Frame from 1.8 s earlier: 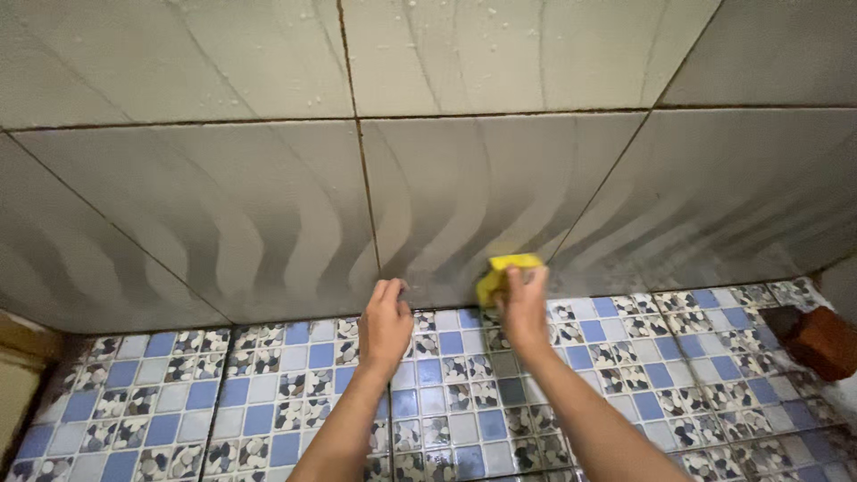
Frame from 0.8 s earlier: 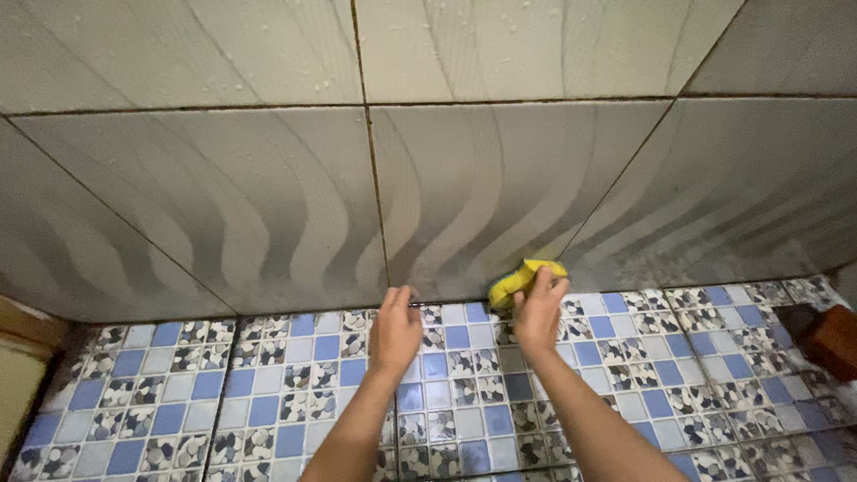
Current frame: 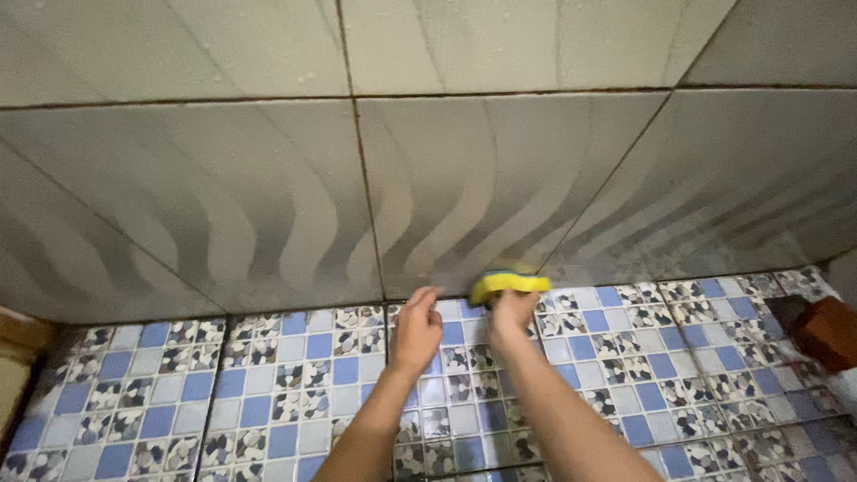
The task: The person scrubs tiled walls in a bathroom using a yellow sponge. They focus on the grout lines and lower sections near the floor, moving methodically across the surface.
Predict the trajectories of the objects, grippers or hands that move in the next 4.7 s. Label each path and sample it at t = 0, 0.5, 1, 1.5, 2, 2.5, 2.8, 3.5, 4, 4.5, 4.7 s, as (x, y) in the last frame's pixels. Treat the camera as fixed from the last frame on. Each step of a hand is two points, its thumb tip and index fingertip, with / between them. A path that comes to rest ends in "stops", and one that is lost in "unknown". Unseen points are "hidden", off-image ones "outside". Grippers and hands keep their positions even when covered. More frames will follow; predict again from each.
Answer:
yellow sponge: (508, 284) (480, 284) (435, 286) (465, 281) (409, 282) (427, 282) (398, 284) (374, 181) (332, 165) (100, 162) (181, 159)
left hand: (432, 319)/(441, 293) (398, 311)/(406, 289) (390, 312)/(398, 289) (395, 318)/(402, 292) (376, 321)/(374, 279) (396, 316)/(400, 283) (369, 322)/(369, 283) (333, 254)/(335, 245) (186, 245)/(180, 208) (117, 219)/(47, 177) (110, 238)/(39, 177)
right hand: (508, 289)/(523, 282) (482, 291)/(481, 283) (439, 291)/(437, 285) (467, 287)/(469, 280) (421, 293)/(414, 286) (442, 290)/(437, 284) (415, 292)/(408, 287) (359, 213)/(371, 165) (344, 197)/(301, 155) (127, 232)/(64, 180) (205, 205)/(150, 159)

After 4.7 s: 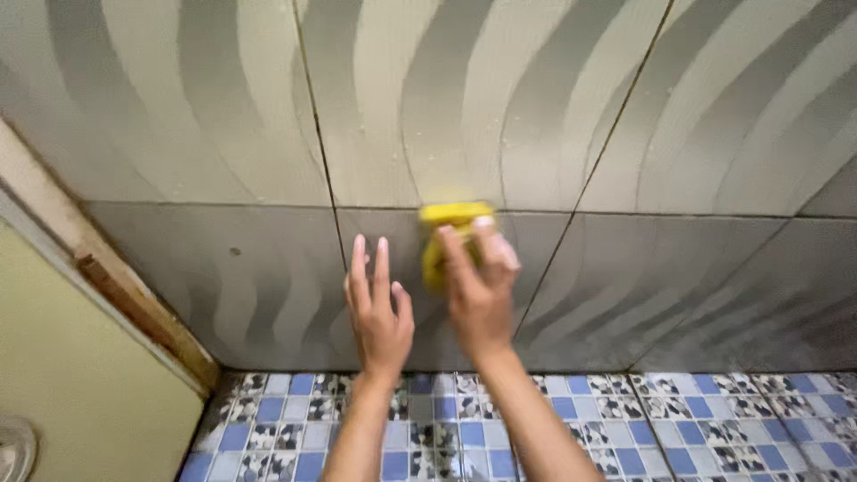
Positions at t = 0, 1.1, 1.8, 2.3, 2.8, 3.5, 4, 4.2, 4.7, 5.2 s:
yellow sponge: (455, 237) (473, 232) (376, 233) (490, 233) (353, 227) (512, 270) (352, 282) (410, 276) (481, 269) (413, 233)
left hand: (393, 286)/(382, 243) (352, 292)/(342, 235) (373, 296)/(344, 246) (353, 297)/(340, 245) (312, 296)/(299, 250) (320, 308)/(314, 256) (322, 317)/(307, 269) (317, 321)/(313, 279) (325, 308)/(326, 268) (346, 302)/(339, 250)
right hand: (454, 268)/(447, 236) (461, 260)/(467, 219) (386, 284)/(363, 241) (477, 270)/(482, 231) (353, 278)/(335, 227) (504, 298)/(507, 266) (350, 320)/(341, 288) (418, 305)/(405, 274) (464, 294)/(481, 258) (431, 276)/(407, 233)

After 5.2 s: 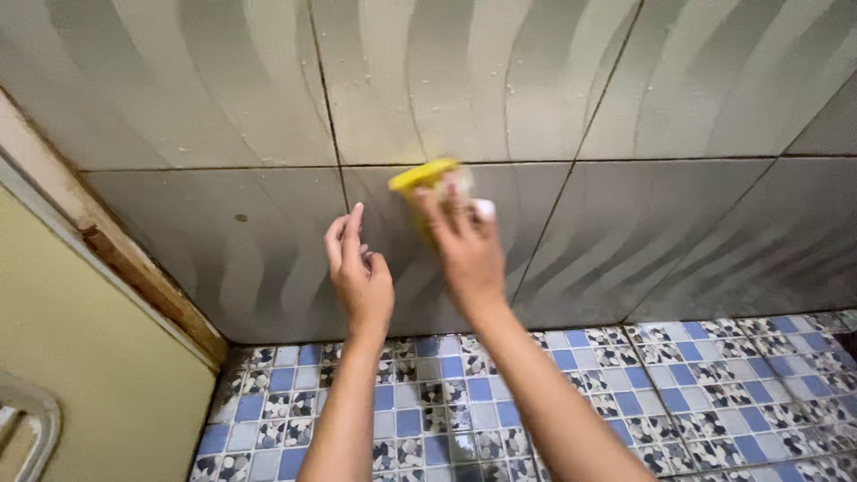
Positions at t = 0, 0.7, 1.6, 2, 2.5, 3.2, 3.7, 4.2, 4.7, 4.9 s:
yellow sponge: (428, 189) (371, 181) (370, 257) (513, 248) (396, 275) (491, 265) (380, 285) (509, 277) (404, 298) (396, 293)
left hand: (367, 259)/(359, 209) (350, 262)/(333, 208) (355, 294)/(333, 253) (378, 296)/(382, 261) (366, 308)/(365, 277) (381, 314)/(385, 285) (365, 319)/(360, 288) (408, 318)/(415, 288) (374, 332)/(376, 299) (383, 329)/(377, 298)
right hand: (447, 230)/(425, 188) (380, 233)/(358, 186) (399, 291)/(360, 264) (520, 276)/(507, 257) (397, 294)/(396, 273) (488, 287)/(494, 259) (391, 308)/(376, 284) (507, 299)/(514, 270) (407, 318)/(402, 289) (407, 317)/(397, 290)

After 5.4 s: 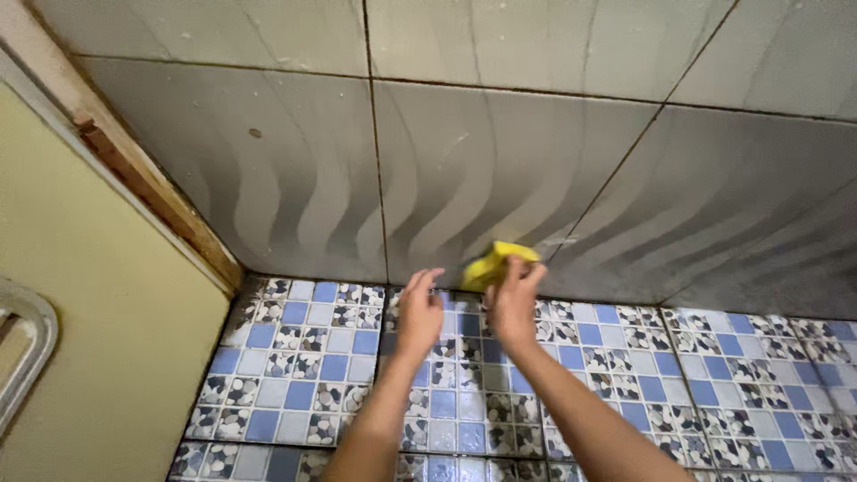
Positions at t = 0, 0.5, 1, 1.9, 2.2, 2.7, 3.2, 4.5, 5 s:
yellow sponge: (498, 265) (417, 260) (517, 278) (523, 285) (449, 277) (478, 273) (452, 263) (441, 274) (464, 227)
left hand: (434, 296)/(441, 267) (406, 309)/(408, 277) (421, 307)/(427, 280) (454, 315)/(462, 285) (407, 304)/(411, 274) (432, 308)/(427, 266) (423, 308)/(412, 262) (432, 308)/(417, 274) (441, 290)/(438, 269)
right hand: (496, 287)/(508, 260) (440, 280)/(421, 255) (510, 289)/(539, 266) (524, 283)/(526, 276) (457, 281)/(449, 275) (485, 275)/(484, 269) (443, 273)/(489, 260) (423, 300)/(466, 271) (469, 277)/(444, 232)

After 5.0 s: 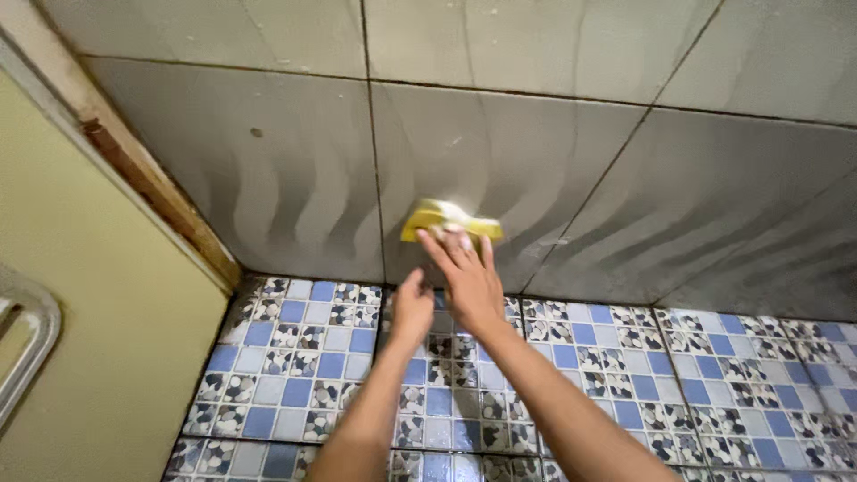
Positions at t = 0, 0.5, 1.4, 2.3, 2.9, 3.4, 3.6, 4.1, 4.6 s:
yellow sponge: (449, 225) (421, 271) (380, 230) (334, 225) (226, 60) (220, 144) (181, 25) (198, 176) (111, 36)
left hand: (428, 288)/(426, 267) (373, 305)/(375, 291) (361, 283)/(350, 255) (299, 260)/(284, 222) (235, 216)/(199, 159) (236, 232)/(205, 182) (219, 222)/(182, 166) (213, 222)/(177, 174) (207, 224)/(164, 173)
right hand: (454, 275)/(428, 230) (445, 300)/(413, 279) (420, 258)/(367, 239) (380, 258)/(333, 230) (283, 145)/(223, 82) (285, 197)/(214, 152) (252, 130)/(180, 49) (259, 220)/(210, 189) (183, 97)/(102, 37)

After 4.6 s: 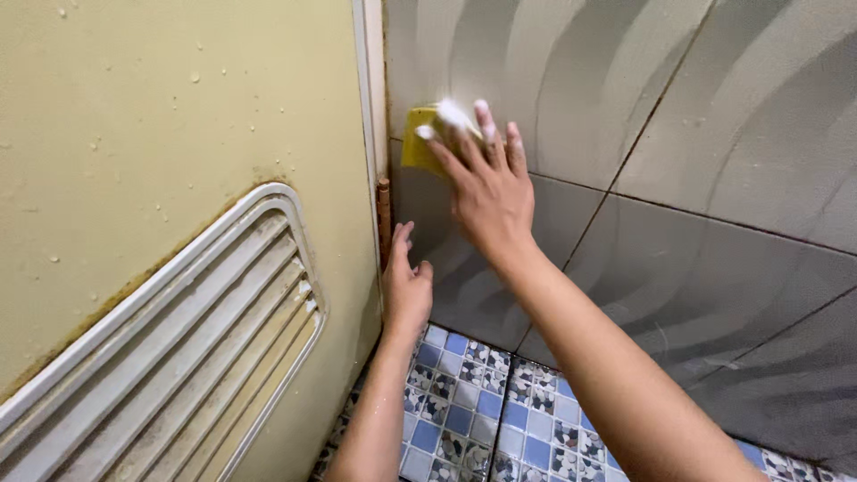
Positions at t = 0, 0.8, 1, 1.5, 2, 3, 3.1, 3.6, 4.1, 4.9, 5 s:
yellow sponge: (435, 138) (430, 251) (440, 186) (418, 237) (452, 234) (428, 190) (426, 188) (428, 283) (485, 245) (489, 290) (511, 264)
left hand: (425, 265)/(407, 223) (426, 272)/(415, 236) (422, 270)/(409, 231) (410, 289)/(396, 252) (413, 289)/(400, 251) (412, 302)/(406, 274) (411, 304)/(406, 277) (421, 311)/(418, 286) (429, 319)/(427, 294) (448, 332)/(448, 310) (450, 327)/(450, 305)
right hand: (459, 180)/(432, 139) (459, 275)/(432, 248) (469, 214)/(436, 181) (445, 274)/(427, 243) (476, 268)/(454, 234) (450, 230)/(436, 199) (447, 227)/(436, 199) (451, 313)/(434, 284) (510, 279)/(488, 249) (524, 323)/(493, 295) (543, 304)/(515, 276)

